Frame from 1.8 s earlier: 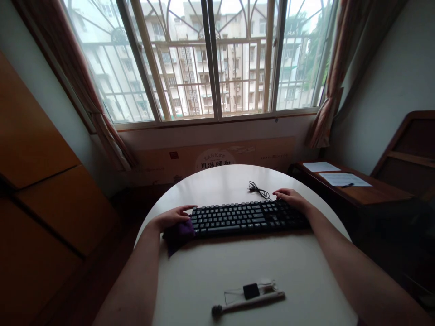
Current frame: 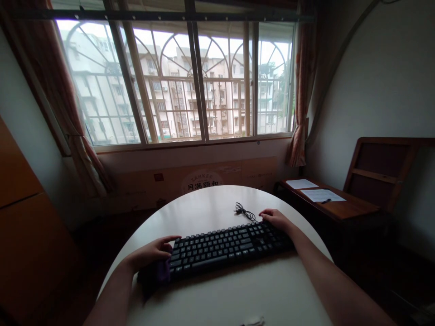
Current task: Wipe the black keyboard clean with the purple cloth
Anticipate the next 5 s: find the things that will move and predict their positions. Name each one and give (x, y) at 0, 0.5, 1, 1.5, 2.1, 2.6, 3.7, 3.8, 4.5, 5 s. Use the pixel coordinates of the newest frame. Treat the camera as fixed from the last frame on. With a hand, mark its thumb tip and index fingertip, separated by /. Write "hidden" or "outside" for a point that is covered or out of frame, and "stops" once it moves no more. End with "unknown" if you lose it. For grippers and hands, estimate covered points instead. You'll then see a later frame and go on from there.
purple cloth: (155, 275) (155, 274) (155, 274) (155, 274) (157, 276) (158, 275) (161, 273) stops
left hand: (171, 257)/(182, 239) (175, 252)/(182, 240) (174, 253)/(183, 239) (172, 256)/(182, 239) (175, 255)/(182, 241) (180, 251)/(183, 241) (181, 252)/(184, 242) (182, 251)/(184, 243) (187, 247)/(185, 244) (185, 251)/(185, 244)

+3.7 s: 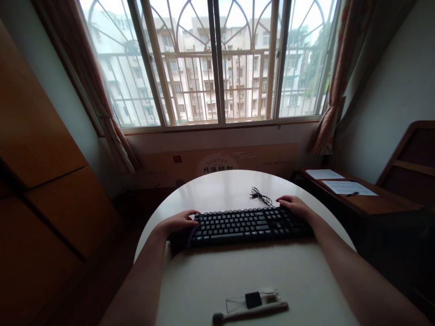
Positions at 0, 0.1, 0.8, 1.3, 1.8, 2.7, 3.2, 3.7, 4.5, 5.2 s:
purple cloth: (182, 238) (182, 238) (186, 238) (185, 238) (185, 237) (191, 235) (191, 234) (190, 235) (190, 234) (196, 235)
left hand: (199, 224)/(201, 216) (200, 223)/(201, 216) (205, 220)/(202, 218) (203, 223)/(202, 218) (203, 219)/(201, 216) (202, 223)/(201, 211) (203, 221)/(202, 218) (203, 222)/(202, 218) (202, 221)/(202, 215) (208, 221)/(204, 208)

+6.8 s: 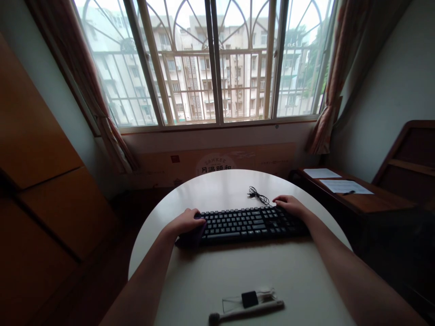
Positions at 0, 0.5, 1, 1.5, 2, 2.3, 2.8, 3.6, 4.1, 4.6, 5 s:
purple cloth: (192, 235) (191, 238) (189, 238) (195, 238) (199, 236) (200, 235) (198, 237) (199, 237) (203, 237) (200, 241) (202, 238)
left hand: (204, 221)/(200, 217) (203, 222)/(200, 214) (201, 222)/(200, 221) (207, 222)/(206, 220) (209, 219)/(207, 212) (210, 218)/(201, 213) (209, 220)/(201, 217) (208, 219)/(199, 213) (208, 219)/(206, 220) (212, 221)/(214, 220) (212, 221)/(216, 218)

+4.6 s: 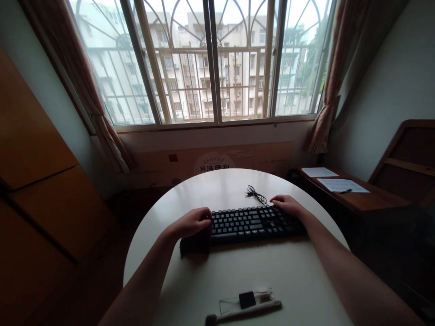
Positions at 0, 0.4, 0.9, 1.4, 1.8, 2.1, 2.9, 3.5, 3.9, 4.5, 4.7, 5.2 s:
purple cloth: (196, 242) (199, 238) (201, 237) stops
left hand: (209, 221)/(211, 220) (209, 221)/(213, 218) (210, 221)/(210, 212) stops

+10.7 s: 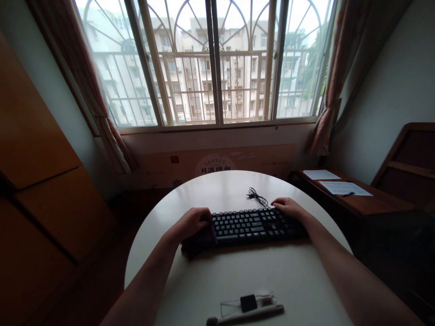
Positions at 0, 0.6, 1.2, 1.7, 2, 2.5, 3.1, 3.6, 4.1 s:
purple cloth: (200, 241) (203, 241) (207, 239) stops
left hand: (209, 222)/(211, 221) (215, 222)/(218, 220) (216, 222)/(218, 215) stops

